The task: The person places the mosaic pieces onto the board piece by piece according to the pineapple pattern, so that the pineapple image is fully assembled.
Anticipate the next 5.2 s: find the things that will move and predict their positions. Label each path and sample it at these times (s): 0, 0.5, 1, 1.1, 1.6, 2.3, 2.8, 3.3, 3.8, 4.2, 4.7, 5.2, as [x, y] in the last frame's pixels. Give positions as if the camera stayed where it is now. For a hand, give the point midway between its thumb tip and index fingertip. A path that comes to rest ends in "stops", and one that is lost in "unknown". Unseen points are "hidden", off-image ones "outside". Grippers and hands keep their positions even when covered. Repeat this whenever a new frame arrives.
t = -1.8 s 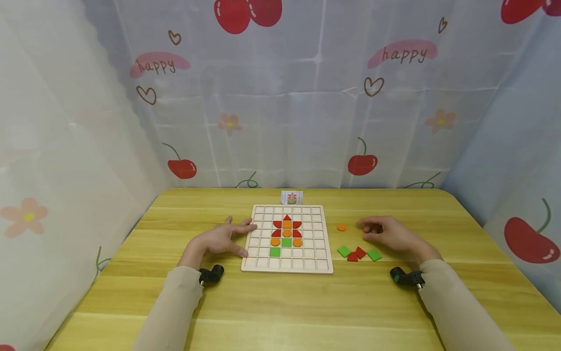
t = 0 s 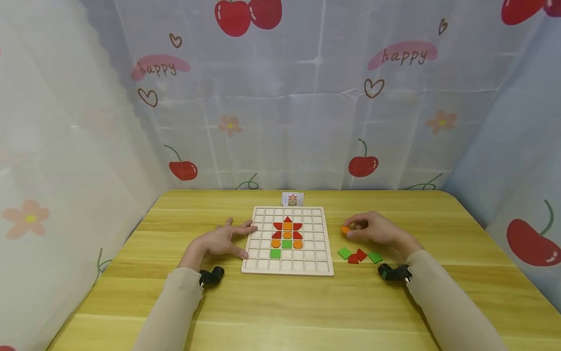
orange round mosaic piece: [345, 230] [343, 227] [315, 228] [309, 230] [290, 246] [288, 253] stops
right hand: [348, 232] [344, 229] [317, 232] [311, 234] [291, 250] [287, 254] [288, 254] [301, 248] [330, 250] [358, 250] [379, 255] [379, 258]

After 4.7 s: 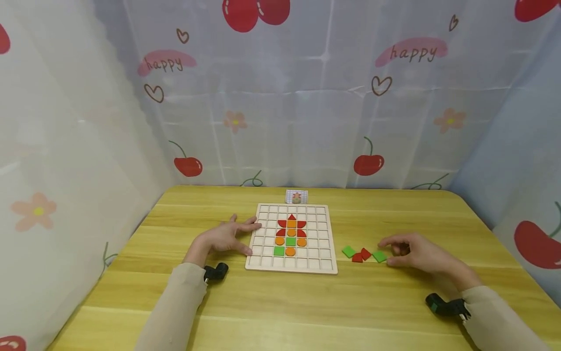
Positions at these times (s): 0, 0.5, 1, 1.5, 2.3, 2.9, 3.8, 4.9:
green square mosaic piece: [380, 256] [380, 259] [378, 256] [358, 245] [308, 246] [302, 251] stops
right hand: [384, 255] [383, 257] [382, 256] [362, 247] [312, 249] [306, 254] [340, 240] [368, 252]

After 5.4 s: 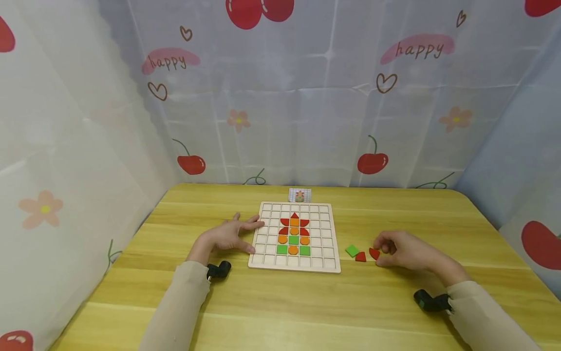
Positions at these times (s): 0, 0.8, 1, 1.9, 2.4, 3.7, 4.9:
red quarter-circle mosaic piece: [374, 253] [366, 246] [360, 240] [309, 245] [287, 254] [282, 260] [282, 260]
right hand: [377, 257] [372, 249] [365, 244] [316, 249] [292, 258] [288, 261] [322, 250]

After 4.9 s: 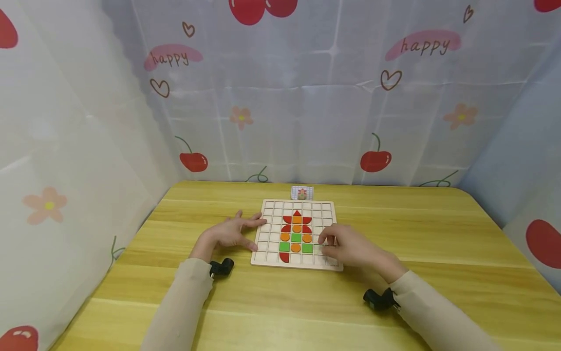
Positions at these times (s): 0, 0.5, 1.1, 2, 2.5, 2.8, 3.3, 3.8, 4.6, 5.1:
green square mosaic piece: hidden [354, 248] [363, 242] [364, 241] [359, 238] [348, 233] [314, 249] [300, 256] [296, 258] [296, 258]
right hand: [325, 249] [350, 247] [367, 238] [369, 241] [365, 237] [353, 233] [320, 250] [305, 258] [314, 253] [349, 252]

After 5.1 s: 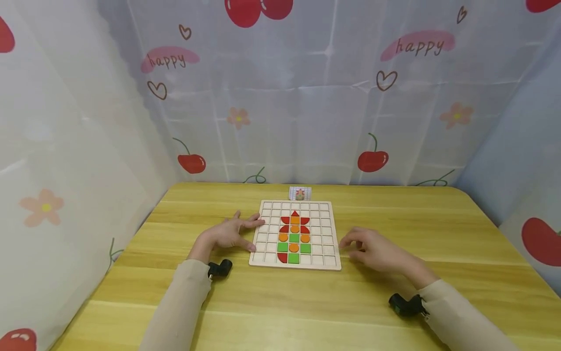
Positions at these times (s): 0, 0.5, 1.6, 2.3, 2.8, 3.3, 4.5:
red quarter-circle mosaic piece: hidden [362, 253] [363, 252] [357, 250] [340, 247] [317, 252] [305, 258]
right hand: [347, 252] [360, 258] [363, 253] [356, 252] [341, 251] [316, 256] [305, 258]

